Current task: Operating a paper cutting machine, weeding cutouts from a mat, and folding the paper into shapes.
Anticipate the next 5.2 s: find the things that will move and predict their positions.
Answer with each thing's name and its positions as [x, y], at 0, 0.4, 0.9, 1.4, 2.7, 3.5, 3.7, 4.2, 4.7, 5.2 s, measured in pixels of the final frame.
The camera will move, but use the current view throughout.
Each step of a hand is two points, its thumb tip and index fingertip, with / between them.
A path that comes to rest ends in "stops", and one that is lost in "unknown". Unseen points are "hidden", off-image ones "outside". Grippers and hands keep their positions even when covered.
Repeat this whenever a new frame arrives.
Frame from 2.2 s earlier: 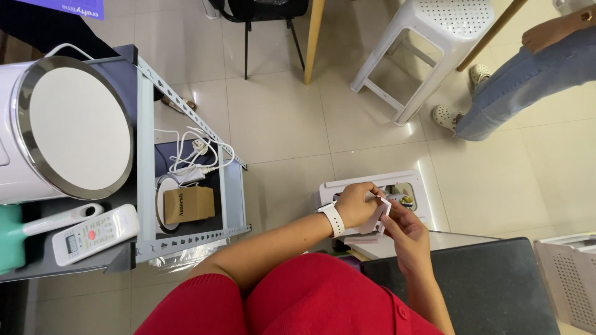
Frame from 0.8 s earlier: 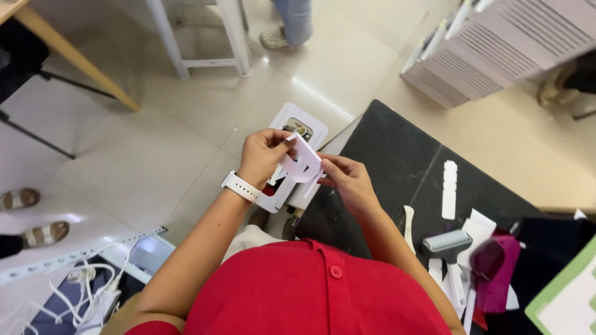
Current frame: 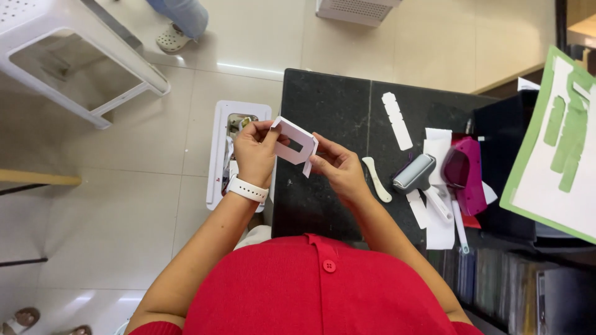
pale pink folded paper cutout: [295, 142] [320, 138] [327, 139] [327, 133] [322, 134] [314, 137] [315, 140] [316, 145] [318, 154] [321, 162]
left hand: [280, 123]/[278, 124] [304, 120]/[302, 119] [312, 127]/[311, 126] [308, 127]/[306, 121] [292, 130]/[286, 127] [301, 133]/[291, 135] [301, 136]/[296, 129] [304, 138]/[303, 130] [313, 149]/[312, 142] [317, 156]/[319, 150]
right hand: [309, 158]/[312, 135] [334, 156]/[335, 135] [337, 149]/[340, 135] [350, 146]/[345, 131] [348, 155]/[339, 144] [345, 156]/[335, 142] [346, 156]/[334, 142] [344, 163]/[331, 147] [322, 154]/[317, 146] [332, 165]/[325, 156]

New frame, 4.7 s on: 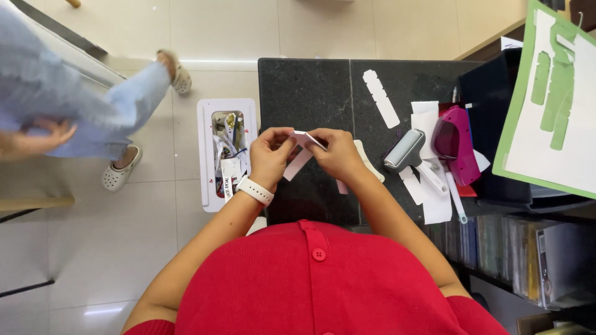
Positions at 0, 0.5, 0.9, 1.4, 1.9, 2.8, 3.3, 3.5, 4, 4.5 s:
pale pink folded paper cutout: [303, 143] [307, 152] [306, 145] [303, 140] [304, 137] [303, 125] [300, 130] stops
left hand: [297, 139]/[295, 131] [302, 146]/[304, 139] [297, 138]/[297, 132] [294, 133]/[292, 128] [293, 131]/[289, 124] [286, 130]/[280, 117] [284, 123]/[275, 124] stops
right hand: [307, 144]/[301, 135] [319, 153]/[310, 145] [313, 148]/[310, 139] [325, 140]/[317, 133] [327, 135]/[321, 129] [322, 136]/[318, 128] [322, 140]/[318, 132] [320, 142]/[315, 133] [305, 150]/[306, 136] [313, 144]/[310, 133]

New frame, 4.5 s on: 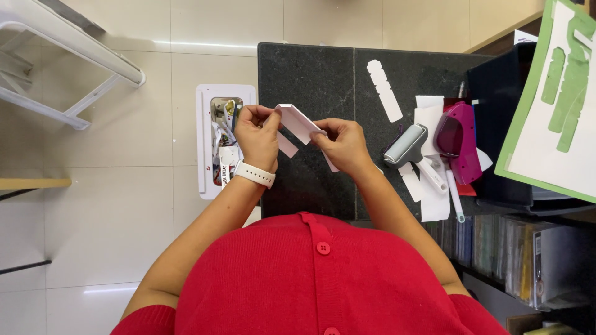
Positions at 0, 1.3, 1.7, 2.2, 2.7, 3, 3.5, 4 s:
pale pink folded paper cutout: [297, 124] [307, 129] [307, 132] [306, 136] [309, 133] [306, 136] stops
left hand: [279, 111]/[270, 112] [299, 126]/[293, 121] [299, 127]/[292, 123] [302, 132]/[295, 129] [302, 136]/[301, 129] [297, 137]/[302, 126] [292, 140]/[294, 134] [292, 139]/[291, 135]
right hand: [313, 135]/[310, 124] [328, 132]/[315, 125] [321, 134]/[313, 126] [308, 134]/[300, 127] [315, 132]/[306, 130] [313, 135]/[304, 136] [310, 136]/[301, 135] [322, 130]/[313, 125]

